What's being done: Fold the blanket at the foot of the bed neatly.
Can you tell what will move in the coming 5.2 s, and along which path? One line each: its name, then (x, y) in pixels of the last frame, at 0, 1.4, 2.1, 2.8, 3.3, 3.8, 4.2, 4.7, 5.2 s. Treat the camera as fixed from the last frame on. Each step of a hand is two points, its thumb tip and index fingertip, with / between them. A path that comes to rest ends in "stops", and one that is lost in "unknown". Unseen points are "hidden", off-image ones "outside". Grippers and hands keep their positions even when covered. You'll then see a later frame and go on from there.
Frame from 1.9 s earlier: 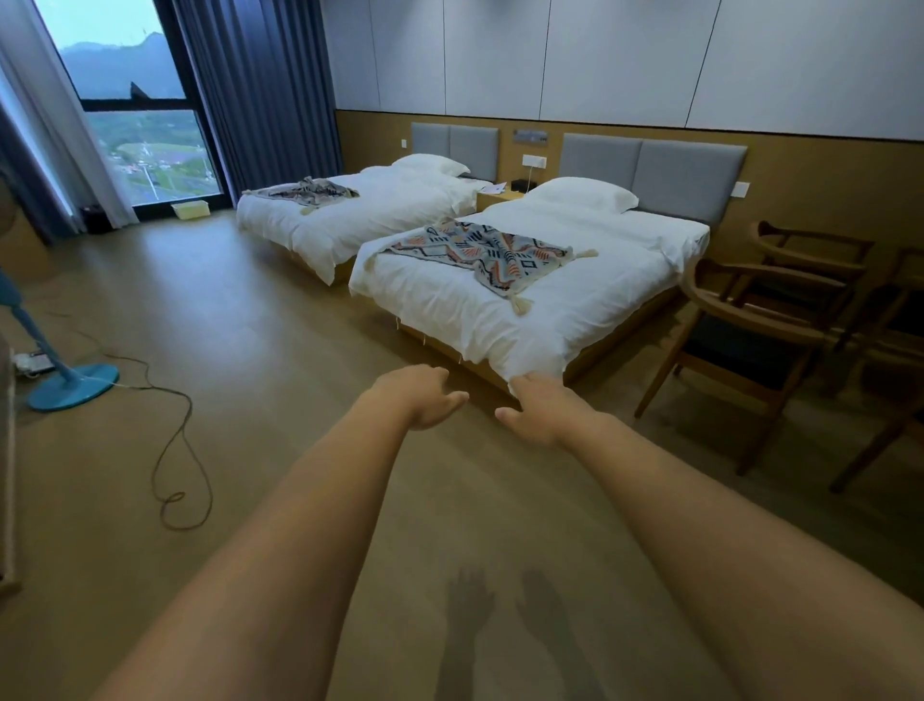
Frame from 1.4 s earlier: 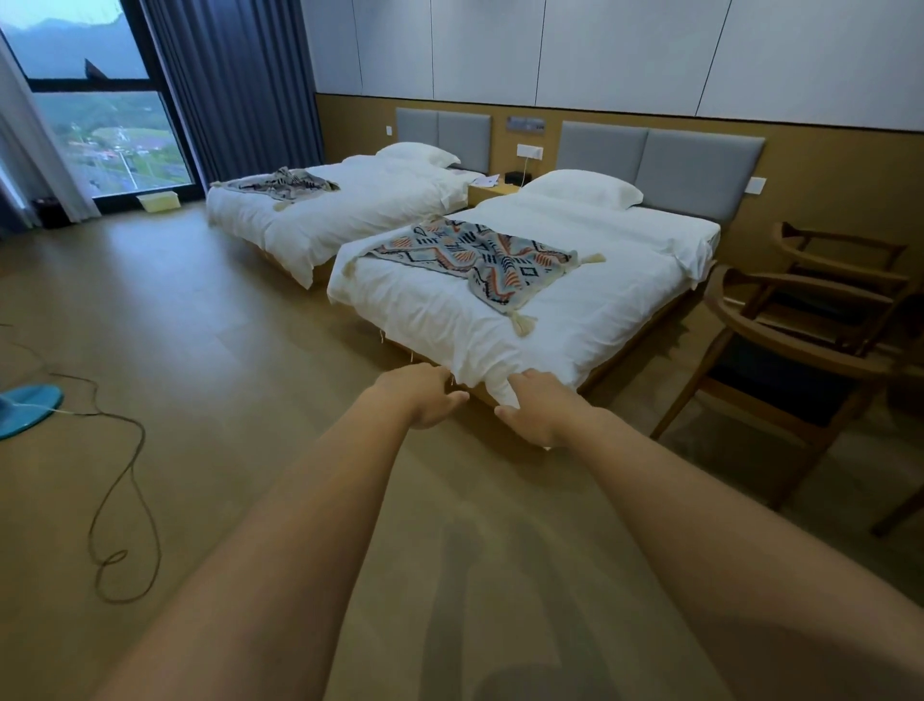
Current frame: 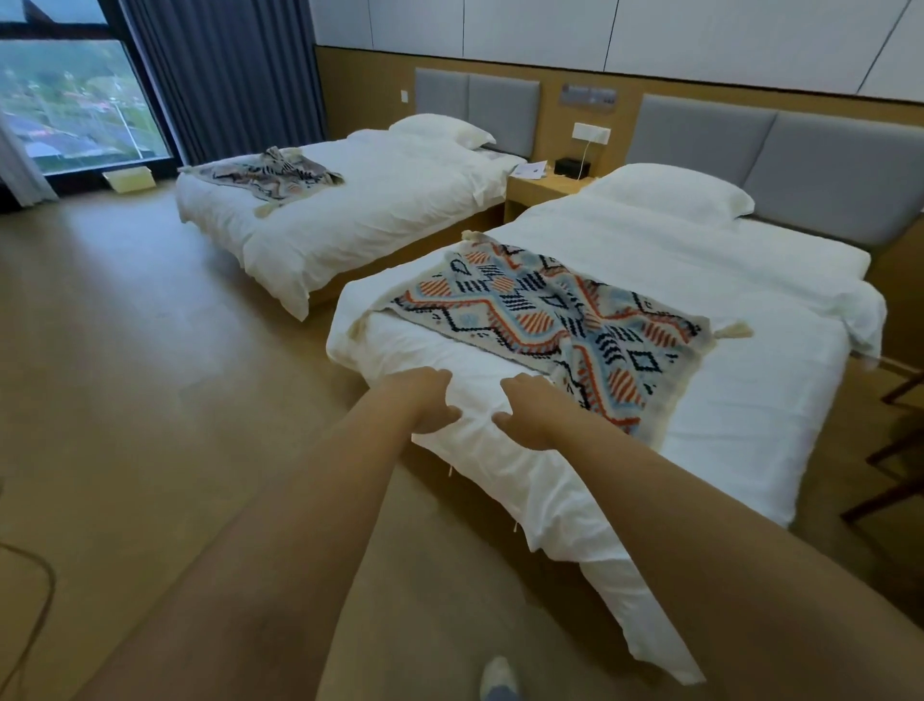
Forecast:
patterned knit blanket with tassels: (556, 318) (556, 318) (556, 318) (520, 313) (494, 319) (519, 328) (519, 328) (519, 328) (554, 352)
left hand: (462, 407)/(446, 369) (384, 265)/(388, 263) (387, 290)/(394, 290) (385, 271)/(379, 271) (370, 272)/(369, 274) (378, 290)/(392, 282) (422, 318)/(440, 315) (499, 369)/(518, 366) (564, 423)/(589, 417)
right hand: (493, 410)/(506, 390) (397, 273)/(408, 274) (389, 301)/(404, 299) (382, 293)/(384, 294) (365, 294)/(365, 296) (378, 290)/(381, 296) (428, 322)/(437, 328) (502, 369)/(513, 376) (595, 432)/(595, 440)

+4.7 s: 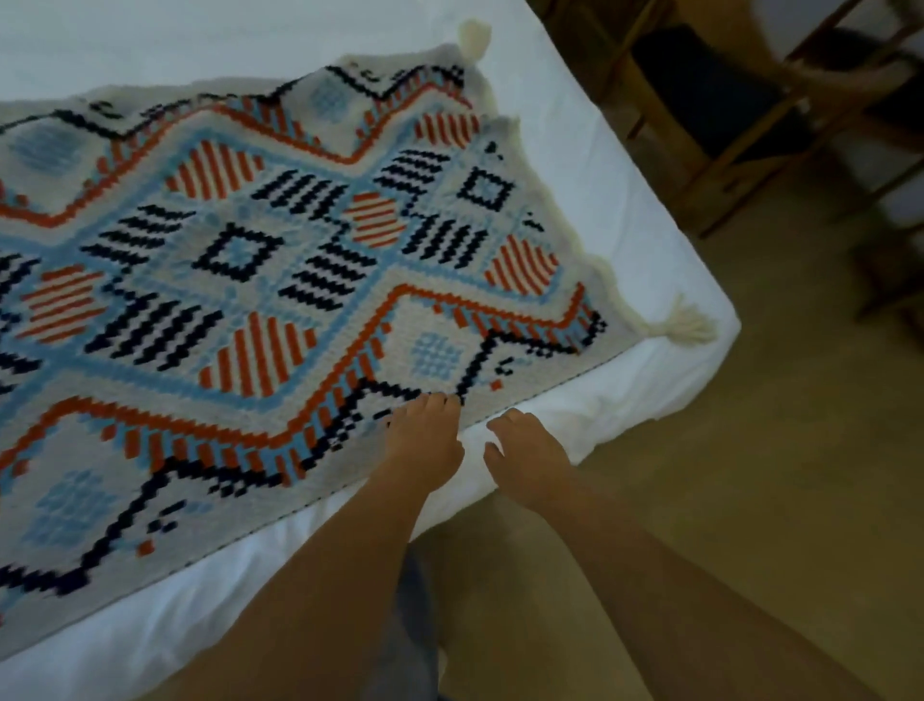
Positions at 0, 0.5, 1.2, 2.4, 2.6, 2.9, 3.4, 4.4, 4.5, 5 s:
patterned knit blanket with tassels: (253, 289) (355, 277) (407, 262) (359, 164) (350, 179) (360, 166) (241, 266) stops
left hand: (456, 431)/(452, 387) (572, 374)/(567, 332) (618, 364)/(617, 328) (443, 88)/(437, 60) (443, 85)/(422, 55) (424, 20)/(423, 16) (457, 74)/(441, 52) (390, 101)/(361, 74) (353, 93)/(324, 65) (184, 91)/(175, 71)
right hand: (487, 435)/(487, 413) (612, 347)/(611, 352) (679, 327)/(678, 332) (488, 85)/(490, 81) (461, 89)/(460, 71) (469, 17)/(466, 21) (461, 76)/(467, 58) (428, 107)/(426, 76) (403, 100)/(400, 70) (252, 74)/(260, 69)

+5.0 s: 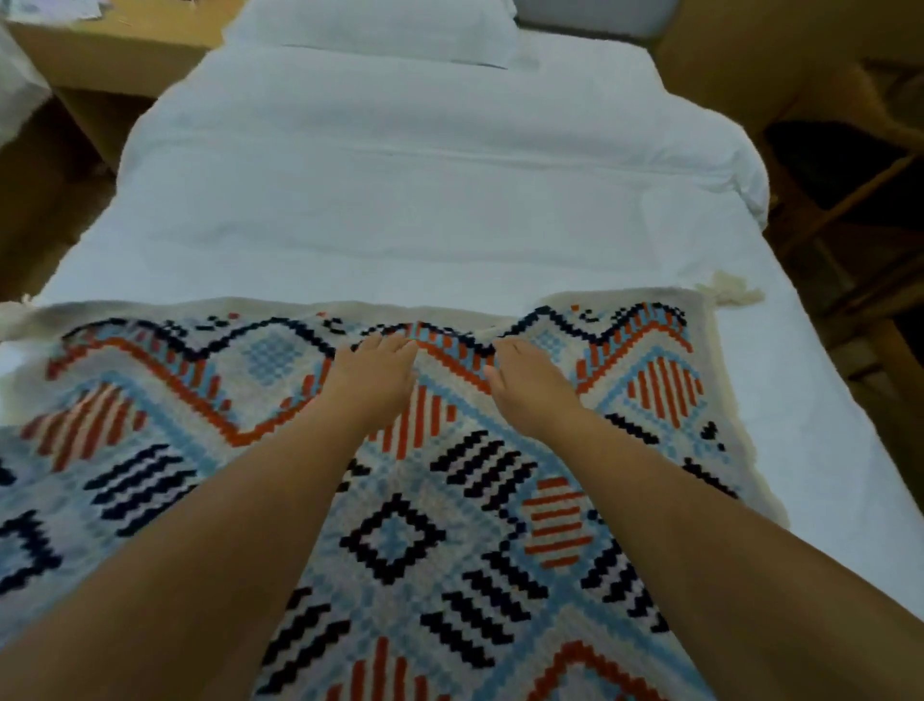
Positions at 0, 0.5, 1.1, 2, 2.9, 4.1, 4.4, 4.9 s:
patterned knit blanket with tassels: (393, 520) (419, 465) (412, 451) (253, 459) (451, 481) stops
left hand: (412, 364)/(412, 332) (421, 330)/(440, 297) (420, 318)/(418, 290) (100, 333)/(109, 318) (60, 295)/(57, 259) outside outside/(70, 694) outside
right hand: (487, 365)/(494, 347) (487, 320)/(481, 317) (444, 325)/(459, 295) (188, 325)/(205, 310) (125, 319)/(142, 286) (9, 658)/(51, 578) outside/(213, 665) outside

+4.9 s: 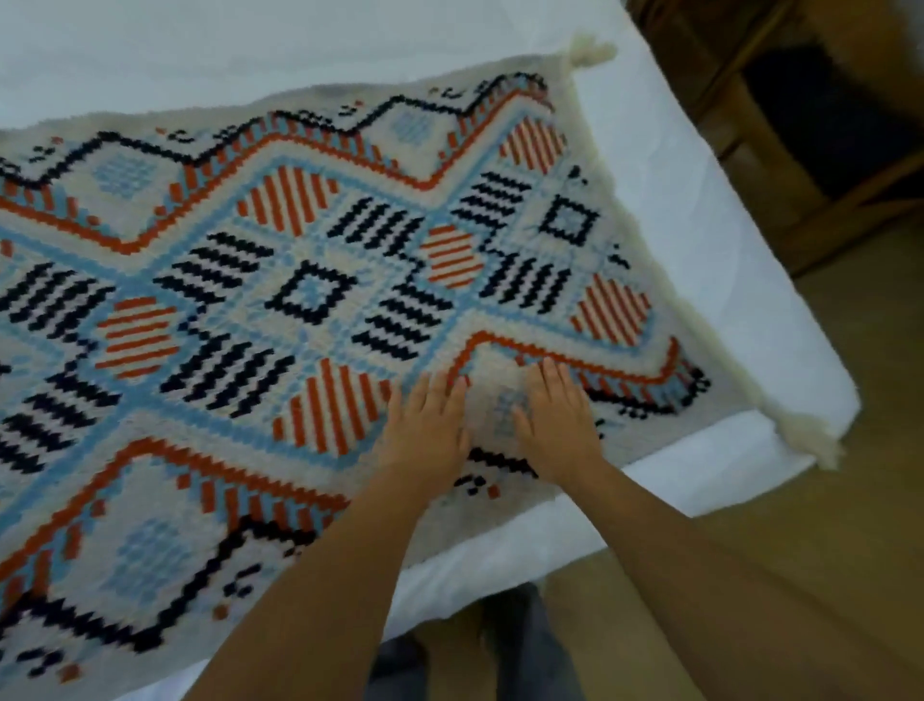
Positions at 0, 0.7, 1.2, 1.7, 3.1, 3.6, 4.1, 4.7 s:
patterned knit blanket with tassels: (310, 325) (508, 306) (419, 297) (242, 351) outside outside outside outside
left hand: (471, 415)/(456, 367) (680, 373)/(659, 357) (612, 313)/(610, 327) (405, 348)/(406, 375) outside outside outside outside
right hand: (514, 400)/(536, 358) (715, 375)/(722, 383) (617, 405)/(610, 394) (412, 446)/(432, 442) outside outside outside outside

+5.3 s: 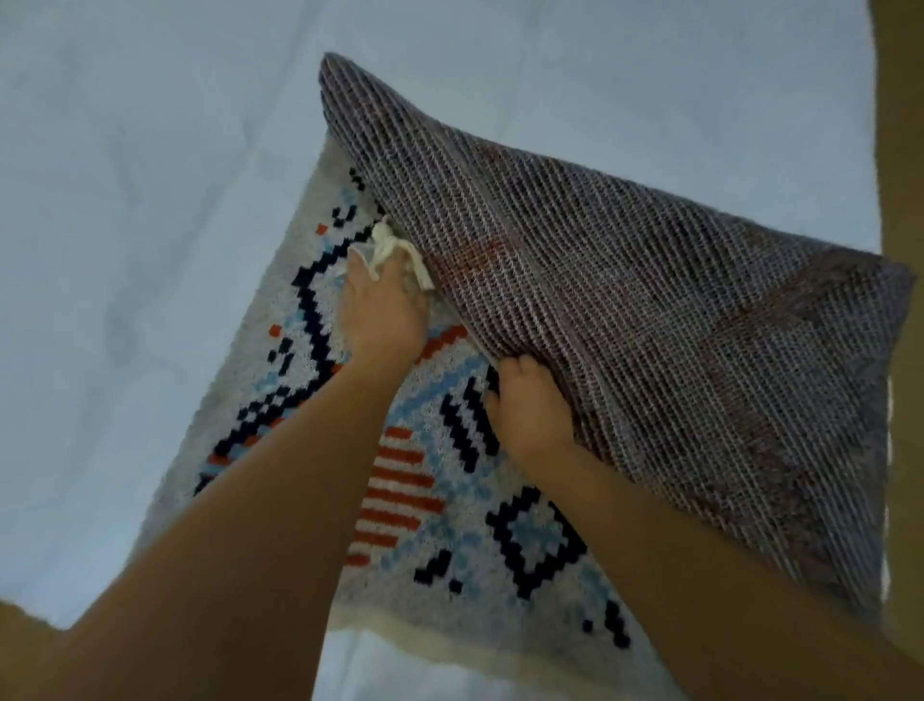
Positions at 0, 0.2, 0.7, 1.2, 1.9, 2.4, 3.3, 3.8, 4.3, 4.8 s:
patterned knit blanket with tassels: (556, 376) (545, 387) (565, 424) (477, 487) (476, 488) (527, 441) (571, 464) (615, 460) (626, 479) (689, 475)
left hand: (412, 286)/(390, 248) (421, 304)/(425, 294) (288, 494)/(296, 484) outside/(18, 668) (177, 633)/(204, 575) (450, 639)/(471, 605) outside/(678, 654) outside (832, 646)/(789, 609) (863, 532)/(839, 476)
right hand: (494, 380)/(497, 367) (511, 390)/(504, 372) (473, 508)/(466, 490) (359, 623)/(356, 605) (350, 646)/(361, 609) (634, 697)/(638, 653) outside outside (835, 681)/(855, 677) (849, 672)/(859, 693)

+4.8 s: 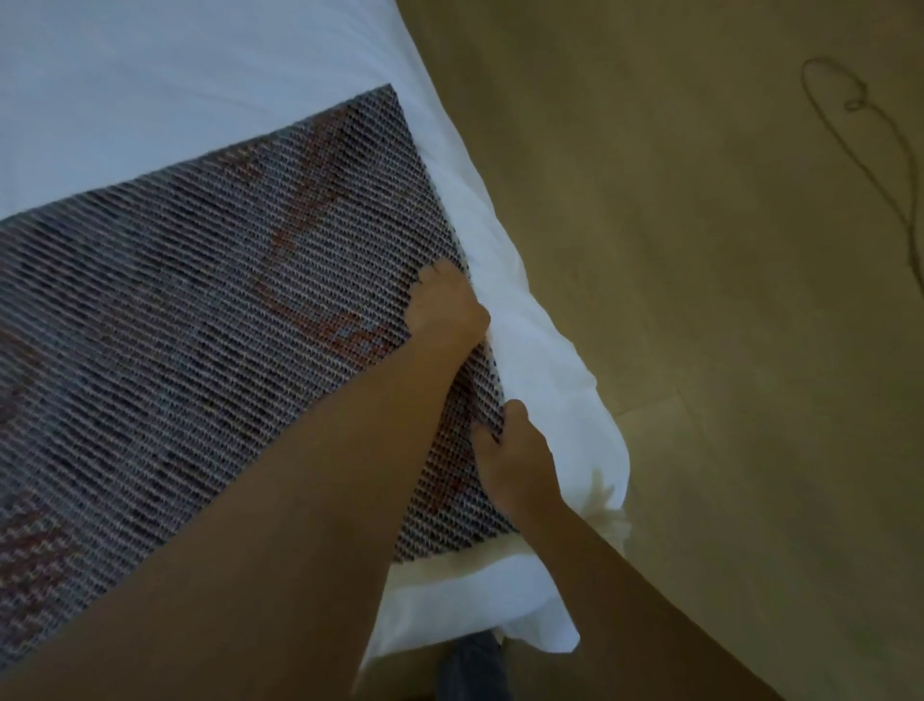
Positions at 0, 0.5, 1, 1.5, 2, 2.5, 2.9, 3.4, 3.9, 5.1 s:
patterned knit blanket with tassels: (231, 361) (69, 431) outside outside outside outside outside outside (36, 401) outside
left hand: (471, 300)/(438, 270) (300, 277)/(306, 286) outside outside outside outside outside outside outside outside
right hand: (475, 416)/(494, 425) (287, 469)/(303, 470) outside outside outside outside outside outside (1, 251)/(35, 232) outside

